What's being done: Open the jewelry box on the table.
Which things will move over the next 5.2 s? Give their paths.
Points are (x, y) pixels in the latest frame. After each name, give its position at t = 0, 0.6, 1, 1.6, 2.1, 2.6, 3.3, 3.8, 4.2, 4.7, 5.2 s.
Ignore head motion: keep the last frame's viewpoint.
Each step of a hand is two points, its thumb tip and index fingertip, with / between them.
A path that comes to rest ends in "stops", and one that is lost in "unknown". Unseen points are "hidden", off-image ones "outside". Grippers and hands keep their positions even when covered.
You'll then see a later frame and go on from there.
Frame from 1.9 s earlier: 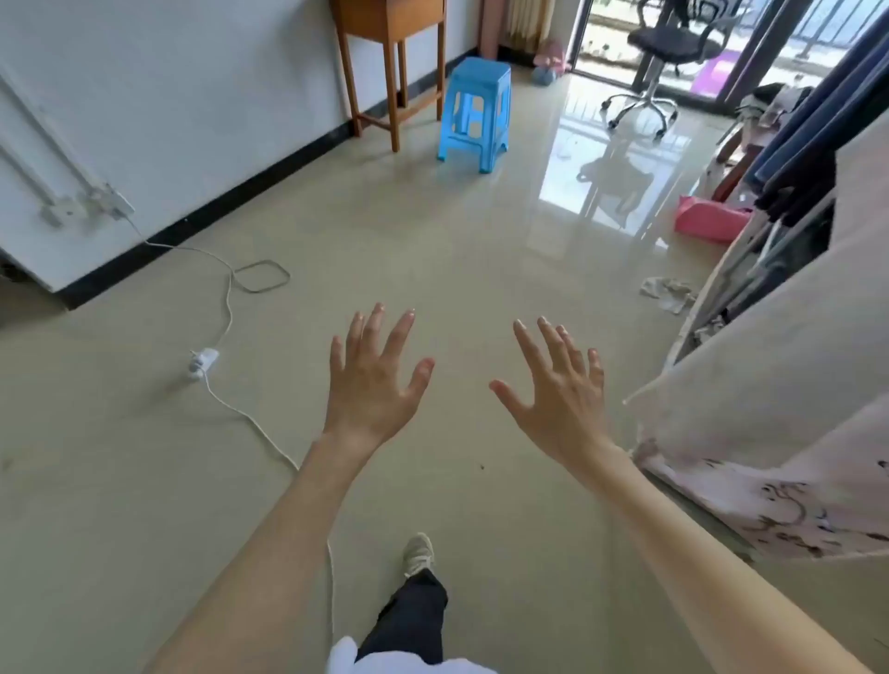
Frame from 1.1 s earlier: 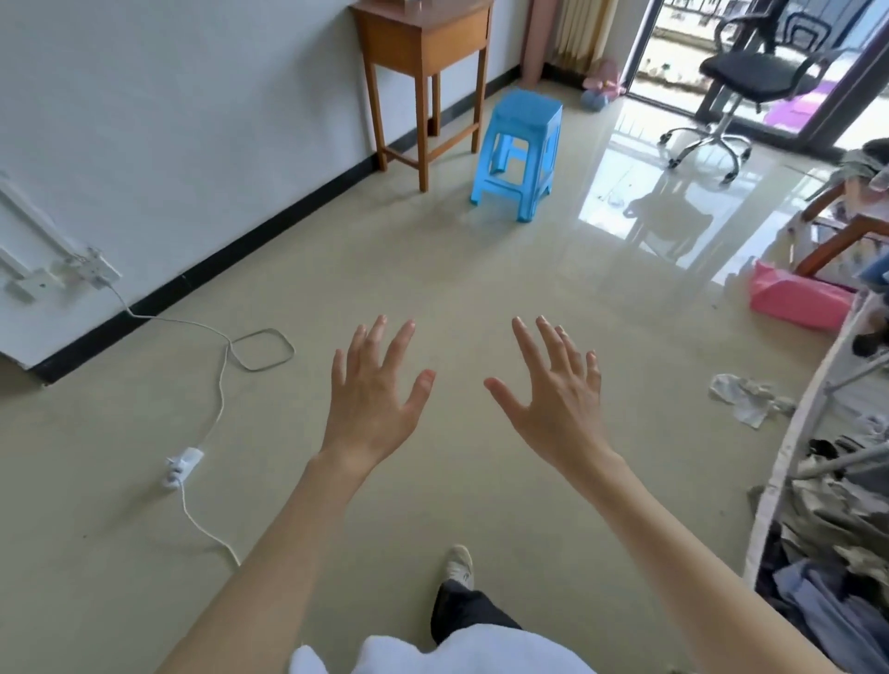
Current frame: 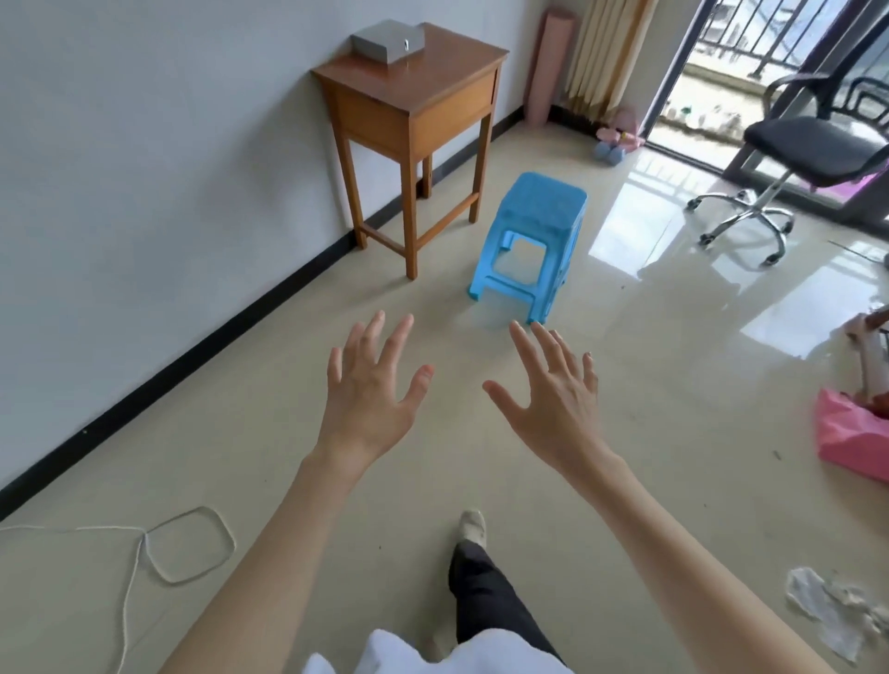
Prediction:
gray jewelry box: (388, 40) (388, 40) (388, 40) (388, 40) (388, 40) (388, 40) (388, 40) (390, 39) (408, 45) (433, 57) (432, 57)
left hand: (427, 366)/(408, 313) (455, 159)/(439, 139) (444, 99)/(432, 85) (446, 41)/(439, 36) (464, 5)/(455, 2) (445, 5)/(435, 9) (399, 44)/(384, 44) (398, 45)/(377, 40) (414, 55)/(395, 45) (451, 71)/(429, 58) (453, 61)/(430, 60)
right hand: (487, 377)/(516, 317) (496, 170)/(510, 135) (476, 105)/(489, 79) (469, 49)/(482, 31) (484, 11)/outside (462, 14)/(469, 0) (412, 33)/(408, 22) (415, 41)/(410, 25) (432, 44)/(428, 32) (457, 54)/(455, 40) (457, 54)/(456, 41)

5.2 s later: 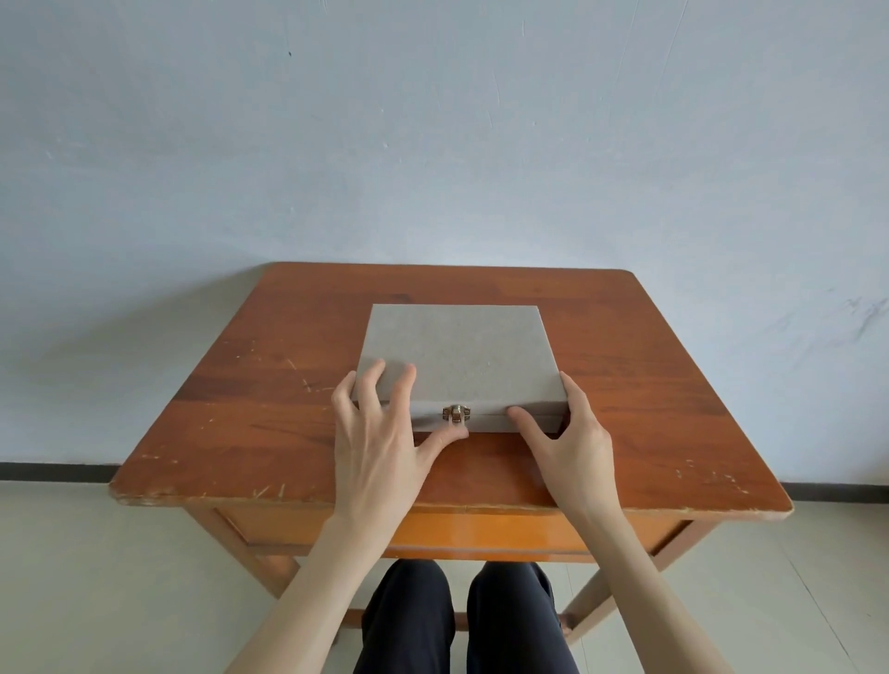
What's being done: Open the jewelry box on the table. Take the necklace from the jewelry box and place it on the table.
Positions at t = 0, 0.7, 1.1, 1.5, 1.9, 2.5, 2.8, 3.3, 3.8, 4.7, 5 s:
gray jewelry box: (458, 366) (460, 357) (459, 317) (472, 279) stops
thin silver chain necklace: hidden hidden (424, 190) (424, 190) (424, 190) (424, 190) (422, 190) (425, 168) (418, 135) (382, 208) (364, 239)
left hand: (461, 421)/(407, 376) (339, 294)/(368, 303) (375, 228)/(373, 203) (407, 215)/(412, 173) (412, 222)/(402, 177) (424, 207)/(416, 207) (417, 210)/(415, 211) (405, 172)/(404, 174) (402, 146)/(402, 148) (379, 222)/(412, 232) (385, 229)/(400, 249)
right hand: (511, 406)/(559, 365) (533, 308)/(548, 298) (526, 234)/(541, 204) (531, 203)/(546, 181) (527, 202)/(548, 181) (448, 207)/(447, 207) (427, 203)/(435, 203) (447, 175)/(450, 185) (443, 160)/(448, 166) (397, 203)/(390, 199) (408, 220)/(394, 209)

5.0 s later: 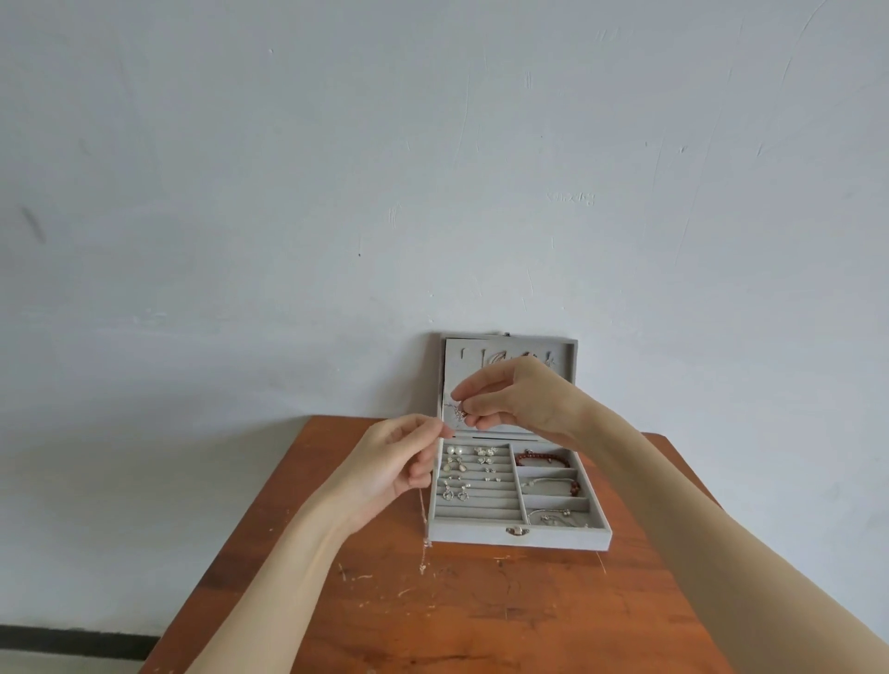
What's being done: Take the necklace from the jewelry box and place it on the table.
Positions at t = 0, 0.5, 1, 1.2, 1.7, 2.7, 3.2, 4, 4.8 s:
thin silver chain necklace: (436, 447) (409, 460) (387, 465) (388, 461) (393, 471) (349, 427) (352, 429) (365, 424) (361, 418)
left hand: (445, 422)/(456, 438) (422, 420)/(429, 439) (399, 427)/(406, 442) (400, 429)/(407, 444) (406, 434)/(412, 447) (315, 427)/(319, 430) (311, 428)/(315, 427) (337, 432)/(334, 415) (416, 408)/(423, 397)
right hand: (465, 412)/(454, 402) (437, 465)/(423, 448) (412, 460)/(410, 464) (416, 448)/(410, 448) (401, 476)/(393, 465) (382, 425)/(382, 434) (403, 429)/(397, 438) (371, 440)/(400, 417) (475, 399)/(471, 394)

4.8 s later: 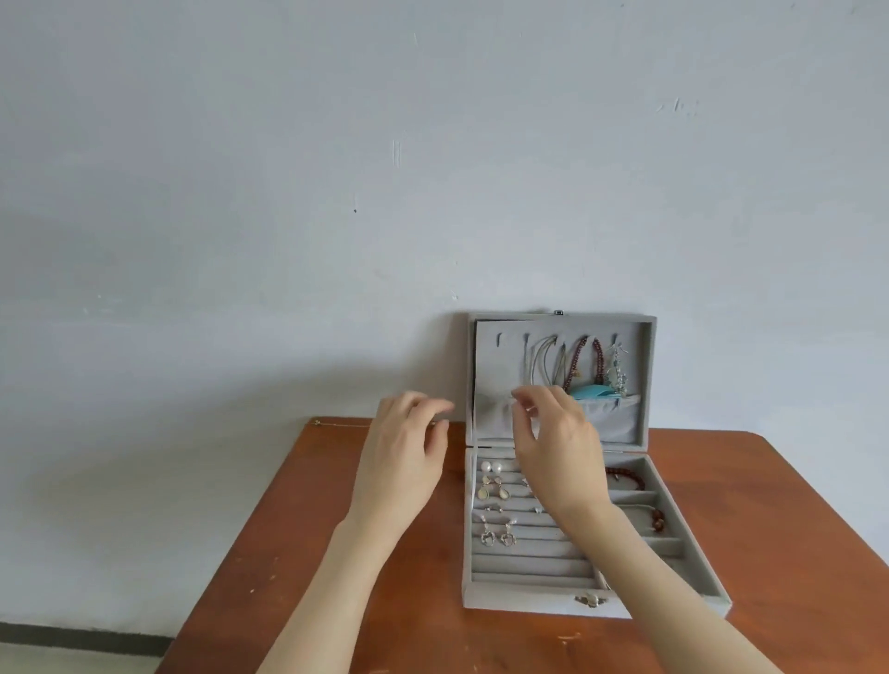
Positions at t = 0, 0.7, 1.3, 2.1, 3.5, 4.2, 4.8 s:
silver necklace with round pendant: (526, 359) (535, 369) (523, 358) (504, 325) (358, 441) (368, 442) (369, 444)
left hand: (439, 418)/(447, 403) (523, 364)/(510, 355) (507, 355)/(506, 360) (481, 302)/(492, 303) (331, 431)/(328, 433) (313, 436)/(316, 436) (306, 435)/(312, 433)
right hand: (518, 404)/(512, 397) (542, 342)/(538, 339) (541, 343)/(538, 345) (530, 330)/(535, 339) (401, 448)/(381, 451) (439, 441)/(426, 443) (399, 463)/(424, 440)

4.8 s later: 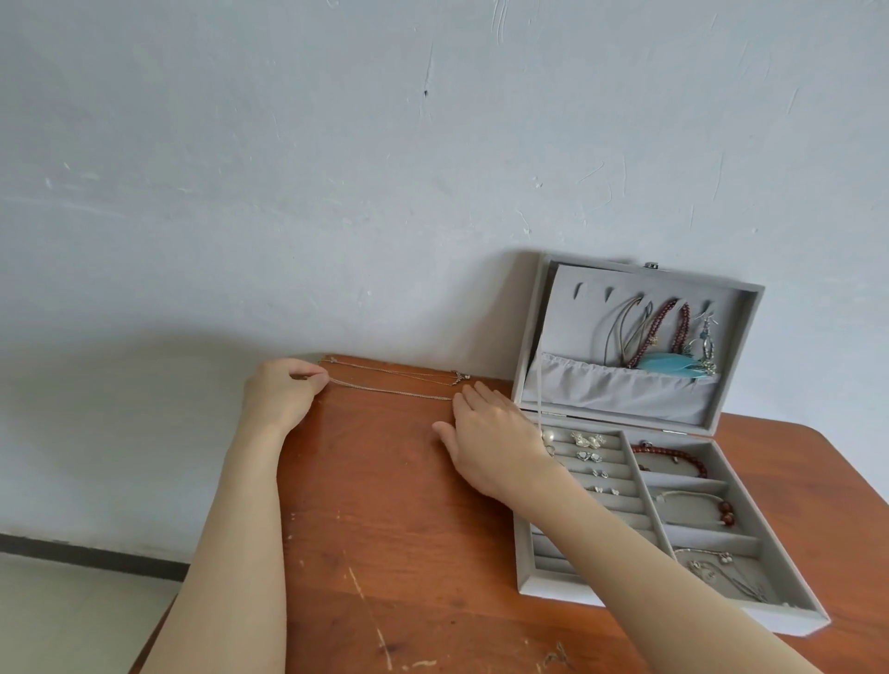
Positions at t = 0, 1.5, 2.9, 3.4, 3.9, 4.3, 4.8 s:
brown cord necklace with pendant: (626, 329) (643, 327) (620, 312) (375, 397) (370, 402) (364, 407) (361, 400)
left hand: (322, 372)/(329, 371) (619, 341)/(609, 333) (560, 272)/(564, 275) (317, 372)/(312, 377) (331, 376)/(325, 385) (318, 389)/(324, 390) (289, 373)/(304, 372)
right hand: (434, 417)/(459, 394) (663, 321)/(653, 313) (651, 373)/(638, 375) (455, 429)/(434, 407) (462, 417)/(440, 402) (414, 435)/(427, 399) (412, 423)/(449, 384)

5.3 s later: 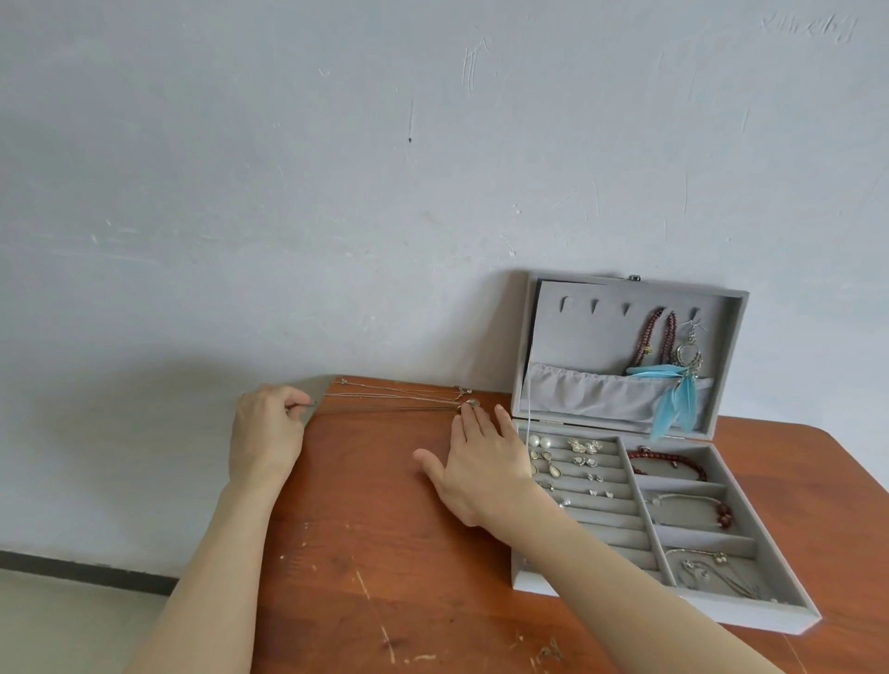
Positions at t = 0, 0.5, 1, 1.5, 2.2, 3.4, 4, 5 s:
brown cord necklace with pendant: (372, 413) (437, 414) stops
dark red beaded necklace: (657, 336) (657, 336) (657, 336) (657, 338) (696, 300) (632, 469) (407, 478) (378, 447)
left hand: (289, 405)/(306, 400) (382, 392)/(386, 371) (598, 373)/(590, 364) (644, 337)/(629, 337) (711, 254)/(717, 259) (496, 437)/(499, 439) (298, 424)/(302, 422) (303, 457)/(309, 422)
right hand: (419, 447)/(458, 404) (474, 424)/(467, 420) (661, 378)/(654, 363) (692, 335)/(678, 324) (676, 324)/(670, 316) (810, 354)/(832, 408) (532, 459)/(530, 464) (444, 464)/(451, 440)

